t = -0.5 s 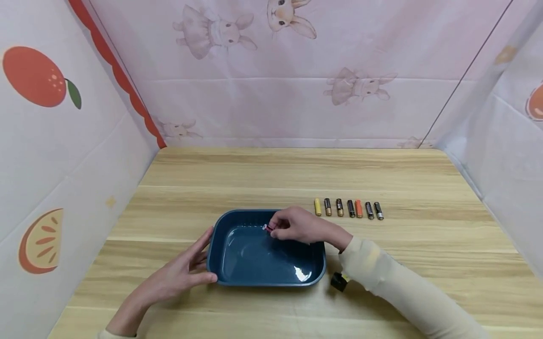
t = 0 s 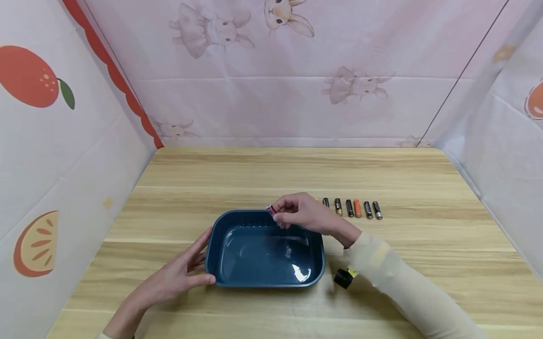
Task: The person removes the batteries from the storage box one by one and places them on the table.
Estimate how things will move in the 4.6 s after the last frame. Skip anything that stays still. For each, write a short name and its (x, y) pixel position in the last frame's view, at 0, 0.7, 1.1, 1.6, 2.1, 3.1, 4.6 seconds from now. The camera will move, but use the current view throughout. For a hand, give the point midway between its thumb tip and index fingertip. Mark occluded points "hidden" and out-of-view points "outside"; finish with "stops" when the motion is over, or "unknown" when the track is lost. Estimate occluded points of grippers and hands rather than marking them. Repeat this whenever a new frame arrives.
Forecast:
magenta and silver battery: (273, 213) (320, 187) (356, 180) (389, 180) (394, 196) (385, 209) (387, 211)
left hand: (211, 249) (212, 250) (212, 249) (211, 249) (211, 250) (211, 250) (162, 212)
right hand: (270, 217) (315, 191) (350, 185) (383, 183) (388, 199) (381, 213) (408, 187)

